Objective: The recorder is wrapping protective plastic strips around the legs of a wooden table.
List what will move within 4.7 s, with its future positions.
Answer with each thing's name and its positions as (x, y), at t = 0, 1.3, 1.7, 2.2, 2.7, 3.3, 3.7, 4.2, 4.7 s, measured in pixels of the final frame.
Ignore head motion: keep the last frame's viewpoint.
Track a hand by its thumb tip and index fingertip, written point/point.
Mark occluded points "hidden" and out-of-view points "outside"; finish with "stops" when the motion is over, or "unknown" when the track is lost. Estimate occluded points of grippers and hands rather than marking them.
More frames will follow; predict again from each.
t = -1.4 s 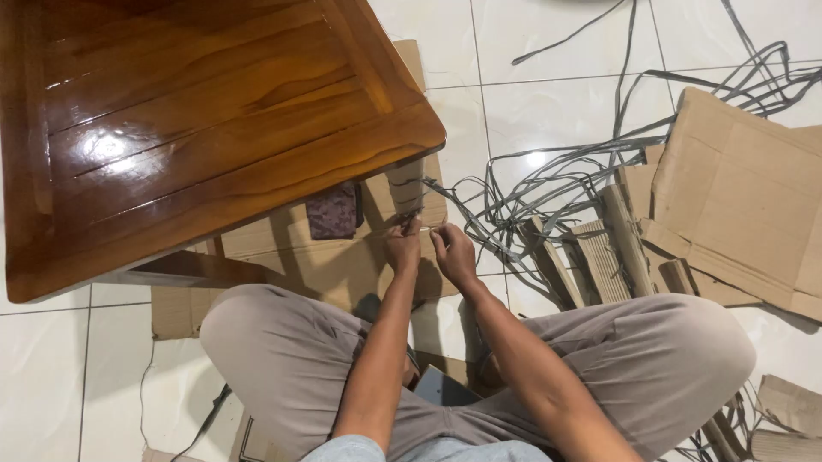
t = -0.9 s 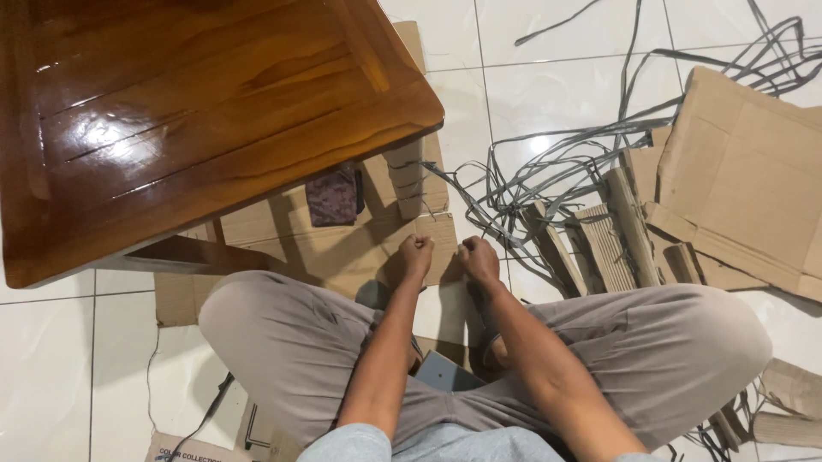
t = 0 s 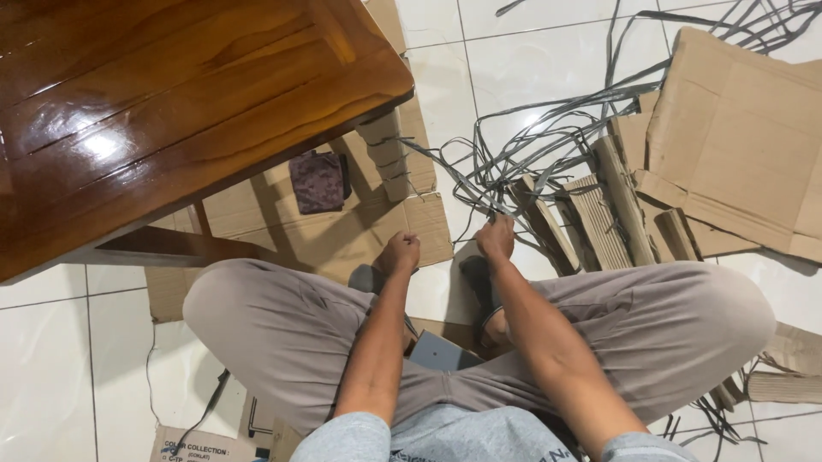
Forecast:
glossy wooden table: (173, 96) (173, 96) (173, 96) (173, 96) (173, 96) (173, 96) (173, 96) (183, 128) (164, 89)
left hand: (415, 239)/(414, 238) (390, 239)/(398, 229) (430, 238)/(432, 230) (452, 216)/(451, 222) (442, 202)/(443, 208) (374, 180)/(363, 178) (255, 255)/(258, 229) (258, 186)/(269, 169) (214, 126)/(230, 113)
right hand: (488, 224)/(492, 217) (427, 252)/(426, 240) (480, 201)/(479, 205) (461, 237)/(461, 240) (526, 228)/(521, 228) (508, 181)/(515, 175) (425, 94)/(415, 70) (392, 80)/(387, 100) (358, 46)/(354, 67)

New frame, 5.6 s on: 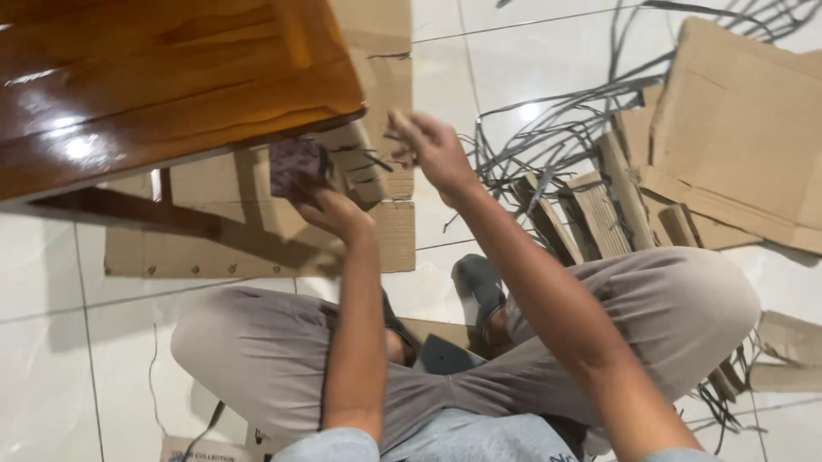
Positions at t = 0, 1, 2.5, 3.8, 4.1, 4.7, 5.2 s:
tangle of long dark plastic strips: (546, 139) (546, 139) (546, 139) (546, 139) (546, 139) (520, 141) (536, 132)
bunch of short dark plastic strips: hidden hidden hidden (460, 227) (429, 231) (415, 236) (423, 229)
ribbed corrugated cardboard piece: (597, 214) (597, 214) (653, 260) (637, 217) stops
left hand: (293, 160)/(289, 174) (503, 247)/(500, 251) (496, 256)/(493, 258) (461, 223)/(459, 242) (421, 232)/(430, 235) (407, 237)/(416, 241) (402, 232)/(409, 241)
right hand: (395, 117)/(389, 117) (569, 237)/(571, 233) (585, 271)/(605, 273) (472, 252)/(475, 242) (448, 258)/(442, 243) (478, 192)/(480, 182) (513, 178)/(515, 175)

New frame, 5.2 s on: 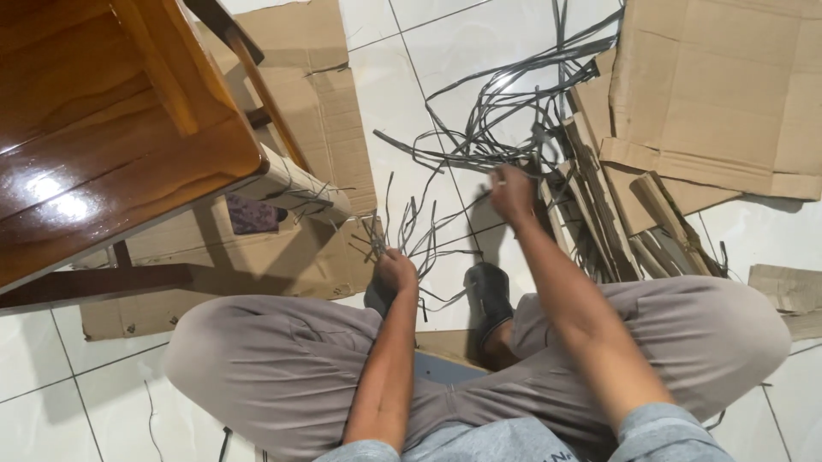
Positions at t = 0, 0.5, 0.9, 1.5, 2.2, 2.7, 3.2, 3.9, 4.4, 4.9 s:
bunch of short dark plastic strips: (408, 241) (414, 249) (440, 244) (431, 236) (428, 307) (392, 381) (397, 302) (339, 310) (309, 299) (309, 299)
single short dark plastic strip: hidden hidden hidden hidden hidden hidden hidden (407, 221) (414, 164) (376, 207)
left hand: (386, 248)/(396, 255) (395, 247)/(408, 253) (432, 220)/(442, 223) (426, 216)/(411, 214) (404, 214)/(425, 212) (387, 213)/(403, 204) (374, 212)/(381, 205) (383, 213)/(391, 206) (312, 203)/(319, 204) (354, 212)/(343, 193)
right hand: (491, 177)/(493, 173) (468, 208)/(470, 185) (507, 193)/(522, 187) (525, 200)/(527, 192) (452, 222)/(451, 223) (435, 239)/(439, 238) (482, 199)/(484, 203) (403, 223)/(409, 230) (427, 166)/(429, 177) (374, 202)/(381, 201)

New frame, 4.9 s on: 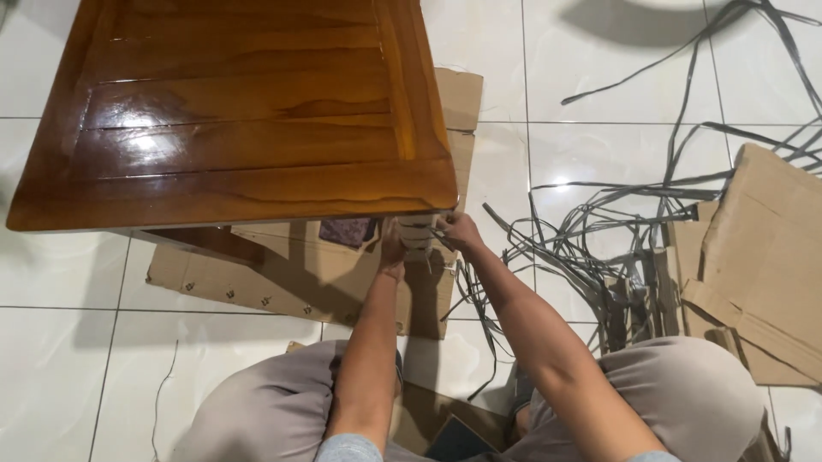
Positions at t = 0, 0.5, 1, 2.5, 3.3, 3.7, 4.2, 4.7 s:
single short dark plastic strip: (430, 230) (421, 235) (410, 233) (422, 242) stops
left hand: (403, 227)/(399, 206) (405, 221)/(405, 213) (388, 236)/(388, 232) (423, 233)/(420, 238) (423, 234)/(420, 234) (420, 234)/(420, 236) (421, 239)/(421, 236) (422, 246)/(424, 245)
right hand: (431, 225)/(436, 225) (419, 227)/(425, 230) (432, 227)/(431, 230) (427, 245)/(427, 245) (420, 246)/(424, 236) (423, 244)/(426, 241) (426, 241)/(427, 234) (433, 240)/(426, 239)

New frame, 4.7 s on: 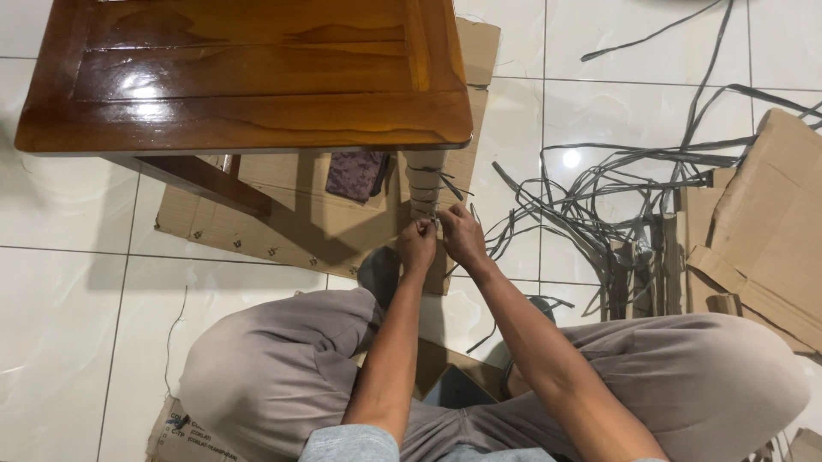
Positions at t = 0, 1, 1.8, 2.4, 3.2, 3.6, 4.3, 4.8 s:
right hand: (443, 220)/(436, 218) (436, 222)/(435, 224) (439, 221)/(438, 222) (440, 224)/(438, 222) (443, 223)/(443, 220) (448, 210)/(448, 214) (450, 202)/(449, 205) (441, 221)/(441, 223)

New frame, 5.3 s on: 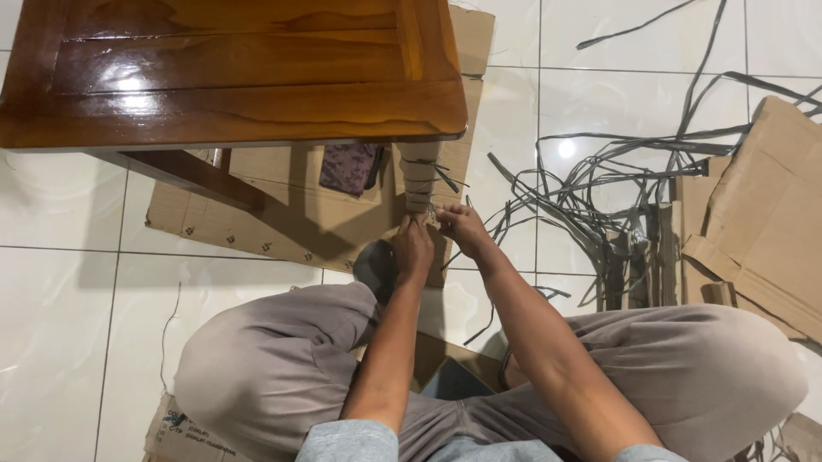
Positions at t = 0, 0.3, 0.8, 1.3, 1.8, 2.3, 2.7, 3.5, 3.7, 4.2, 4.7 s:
left hand: (420, 224)/(429, 217) (429, 224)/(432, 223) (424, 215)/(423, 217) (426, 209)/(428, 218) (422, 209)/(423, 216) (422, 209)/(423, 215) (419, 206)/(429, 216) (426, 212)/(426, 211) (421, 212)/(420, 216) (418, 210)/(415, 214) (416, 207)/(412, 210)

